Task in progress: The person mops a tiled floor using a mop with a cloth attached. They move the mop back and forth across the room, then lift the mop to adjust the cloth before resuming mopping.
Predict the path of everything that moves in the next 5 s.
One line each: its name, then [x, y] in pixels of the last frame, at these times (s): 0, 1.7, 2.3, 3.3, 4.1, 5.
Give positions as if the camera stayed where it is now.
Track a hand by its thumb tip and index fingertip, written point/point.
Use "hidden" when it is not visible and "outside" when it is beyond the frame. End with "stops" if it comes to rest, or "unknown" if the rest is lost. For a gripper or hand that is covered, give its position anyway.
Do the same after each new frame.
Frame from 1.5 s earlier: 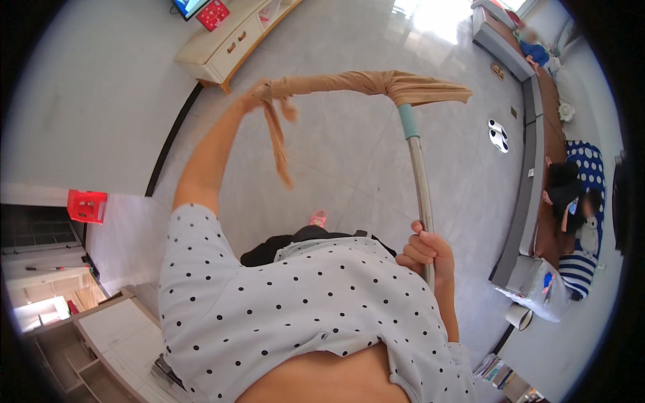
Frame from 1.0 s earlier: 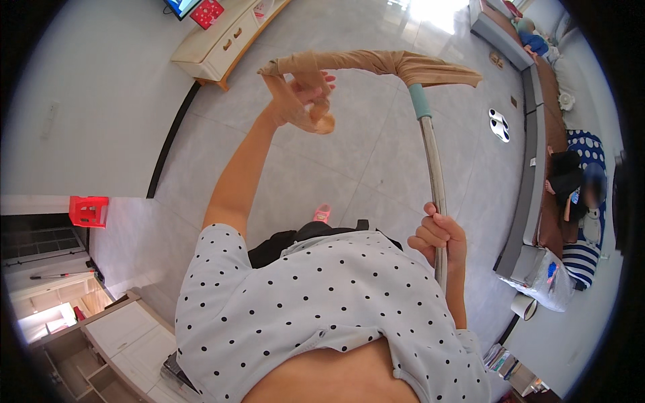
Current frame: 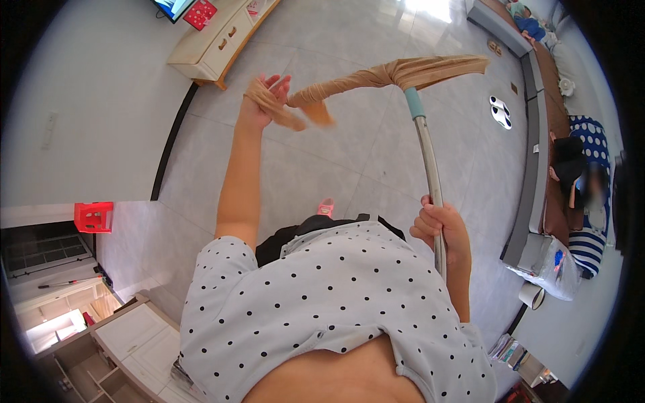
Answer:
tan stocking cloth: [378, 75] [361, 84] [366, 80] [363, 78] stops
left hand: [263, 76]/[280, 73] [303, 118]/[297, 111] [275, 100]/[275, 92] [303, 99]/[262, 78] [261, 118]/[260, 112] [302, 93]/[310, 95]

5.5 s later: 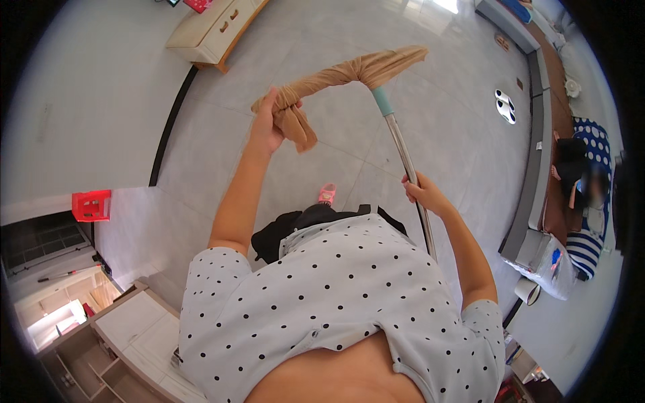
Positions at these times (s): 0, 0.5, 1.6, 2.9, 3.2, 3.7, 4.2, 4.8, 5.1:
mop with metal pole and teal grip: [396, 133] [400, 156] [396, 205] [399, 164] [392, 159] [407, 182] [411, 187] [397, 165] [386, 209]
tan stocking cloth: [338, 76] [377, 109] [392, 144] [376, 137] [368, 137] [387, 149] [394, 158] [377, 151] [380, 147]
left hand: [274, 89]/[293, 93] [312, 130]/[327, 128] [346, 166]/[347, 164] [350, 169]/[351, 165] [351, 171]/[344, 161] [341, 165]/[348, 161] [350, 174]/[357, 169] [350, 181]/[354, 172] [344, 176]/[347, 170]
right hand: [406, 184]/[405, 185] [383, 181]/[388, 178] [396, 159]/[391, 162] [372, 165]/[360, 161] [357, 168]/[355, 163] [373, 176]/[364, 178] [384, 190]/[371, 181] [365, 185]/[371, 183] [396, 163]/[393, 171]

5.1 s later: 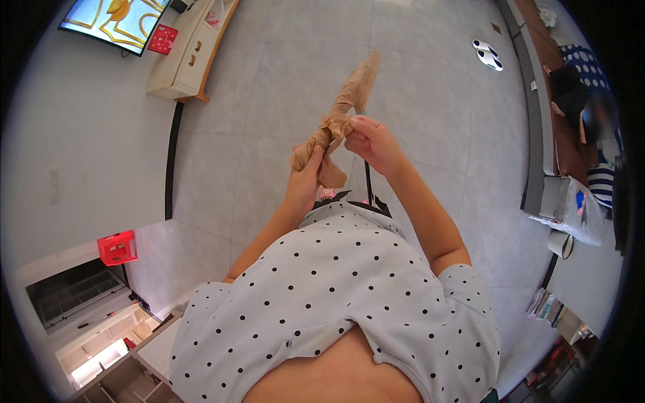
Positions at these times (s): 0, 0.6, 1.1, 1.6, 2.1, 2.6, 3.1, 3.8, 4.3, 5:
mop with metal pole and teal grip: [367, 171] [373, 176] [373, 144] [369, 145] [364, 143] [382, 158] [361, 117] [310, 180] [233, 141] [215, 125]
tan stocking cloth: [339, 111] [348, 123] [346, 124] [342, 129] [341, 129] [350, 116] [279, 57] [213, 162] [168, 152] [179, 134]
left hand: [313, 149]/[318, 143] [319, 153]/[326, 149] [316, 152]/[324, 150] [316, 157]/[323, 156] [314, 160]/[324, 158] [272, 156]/[290, 153] [334, 164]/[341, 161] [268, 167]/[274, 167] [217, 171]/[224, 171] [248, 207]/[264, 223]
right hand: [357, 120]/[356, 129] [359, 146]/[365, 142] [351, 160]/[347, 161] [349, 154]/[342, 153] [342, 167]/[352, 151] [370, 188]/[376, 188] [384, 161]/[396, 163] [377, 212]/[379, 206] [254, 145]/[261, 143] [227, 123]/[235, 127]

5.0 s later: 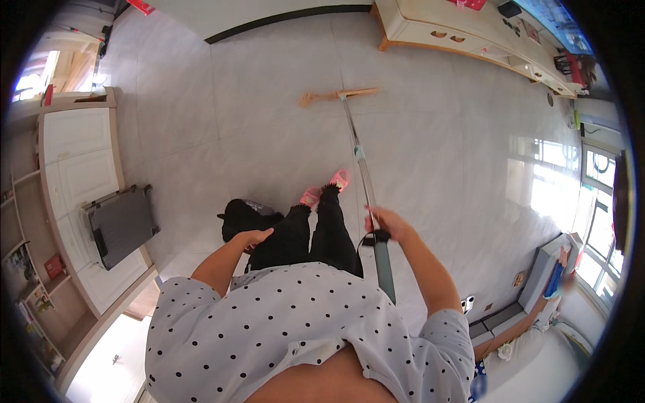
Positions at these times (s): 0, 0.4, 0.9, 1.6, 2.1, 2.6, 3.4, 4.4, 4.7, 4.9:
mop with metal pole and teal grip: [364, 173] [379, 182] [365, 119] [346, 59] [366, 86] [353, 63] [357, 69] [376, 47] [383, 44] [385, 27]
tan stocking cloth: [339, 95] [348, 95] [339, 39] outside [339, 20] outside [336, 10] outside outside outside
left hand: [274, 229]/[265, 238] [330, 198]/[327, 201] [374, 142]/[370, 152] [354, 84]/[353, 87] [383, 117]/[378, 121] [372, 85]/[368, 90] [363, 90]/[363, 97] [374, 69]/[380, 77] [374, 49]/[377, 54] [381, 45]/[383, 50]
right hand: [371, 208]/[366, 212] [408, 266]/[396, 275] [394, 191]/[387, 203] [375, 115]/[365, 120] [409, 193]/[403, 196] [429, 171]/[436, 182] [422, 147]/[409, 150] [449, 104]/[435, 95] [439, 80]/[426, 72] [455, 74]/[439, 67]

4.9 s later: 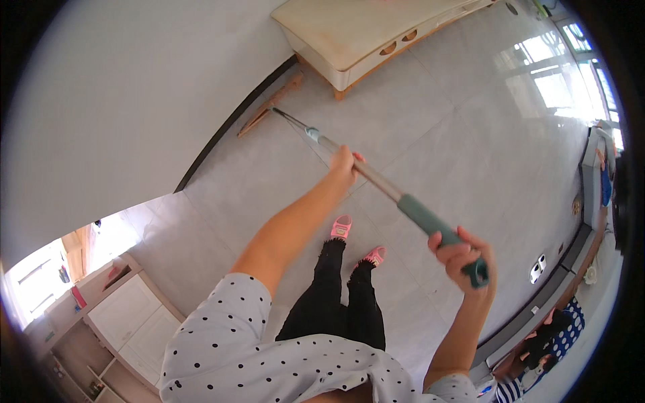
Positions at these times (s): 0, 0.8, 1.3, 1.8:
mop with metal pole and teal grip: [333, 147] [349, 215] [349, 249] [404, 333]
tan stocking cloth: [270, 104] [300, 125] [317, 170] [371, 268]
left hand: [341, 145]/[347, 148] [355, 217]/[361, 230] [355, 250]/[354, 255] [415, 336]/[413, 342]
right hand: [458, 228]/[434, 233] [427, 324]/[410, 320] [403, 339]/[392, 333] [441, 400]/outside

